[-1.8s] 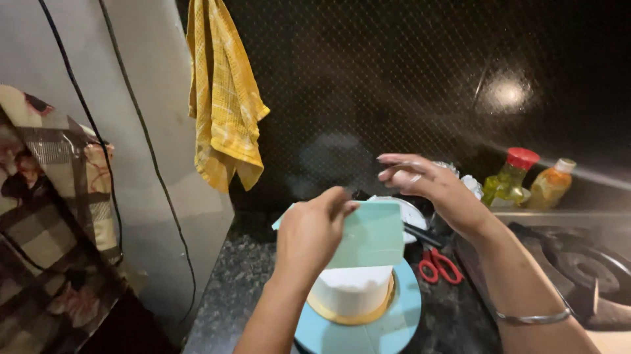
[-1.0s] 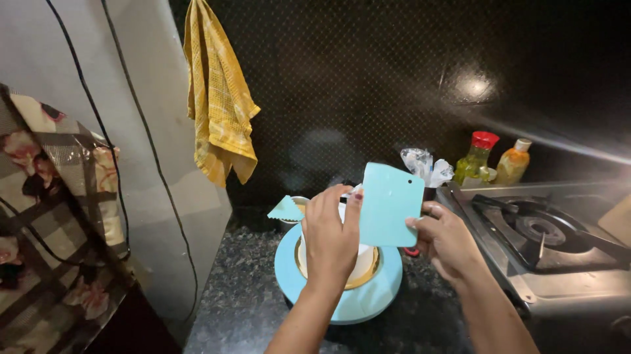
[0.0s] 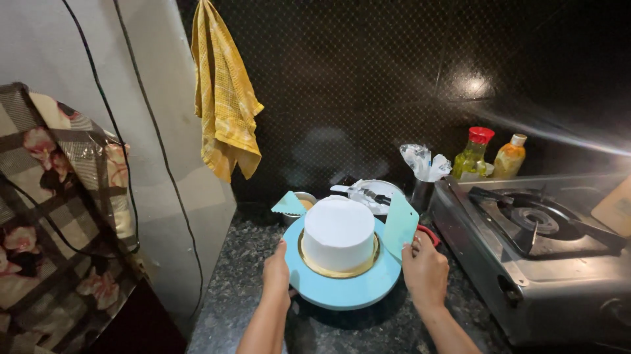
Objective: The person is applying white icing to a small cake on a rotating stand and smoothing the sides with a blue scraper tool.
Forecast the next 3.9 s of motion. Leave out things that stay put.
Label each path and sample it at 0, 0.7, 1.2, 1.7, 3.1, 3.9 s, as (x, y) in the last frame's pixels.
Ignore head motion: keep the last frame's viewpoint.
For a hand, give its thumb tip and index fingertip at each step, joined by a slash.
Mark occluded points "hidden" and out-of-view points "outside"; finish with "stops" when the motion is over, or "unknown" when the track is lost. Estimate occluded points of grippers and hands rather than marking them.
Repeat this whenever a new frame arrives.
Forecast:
light blue rectangular scraper: (400, 224) (390, 225) (386, 229) (393, 228) (378, 230) (380, 238)
left hand: (282, 241)/(292, 250) (290, 246)/(294, 258) (291, 255)/(295, 270) (295, 258)/(294, 273) (300, 268)/(304, 287) (322, 285)/(326, 305)
right hand: (406, 244)/(413, 235) (395, 246)/(401, 236) (390, 255)/(398, 242) (398, 251)/(406, 236) (382, 257)/(389, 242) (381, 267)/(388, 250)

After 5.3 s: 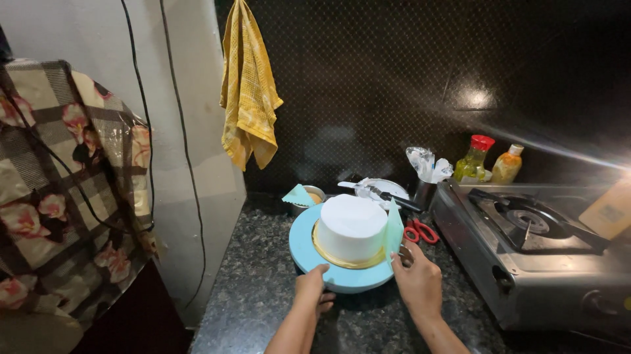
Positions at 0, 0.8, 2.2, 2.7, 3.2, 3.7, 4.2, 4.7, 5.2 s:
light blue rectangular scraper: (394, 229) (392, 227) (389, 226) (389, 226) (391, 227) (406, 233) (426, 197) (420, 181) (379, 144)
left hand: (327, 266)/(323, 278) (350, 277)/(344, 290) (361, 284)/(357, 290) (360, 288)/(357, 293) (357, 285)/(352, 289) (381, 287)/(379, 288) (377, 277)/(369, 285) (398, 235)/(408, 246) (357, 166)/(363, 172)
right hand: (393, 254)/(401, 240) (389, 253)/(399, 241) (387, 251)/(396, 239) (388, 252)/(396, 240) (389, 254)/(398, 242) (406, 258)/(414, 251) (430, 222)/(440, 213) (428, 202)/(430, 197) (389, 176)/(390, 168)

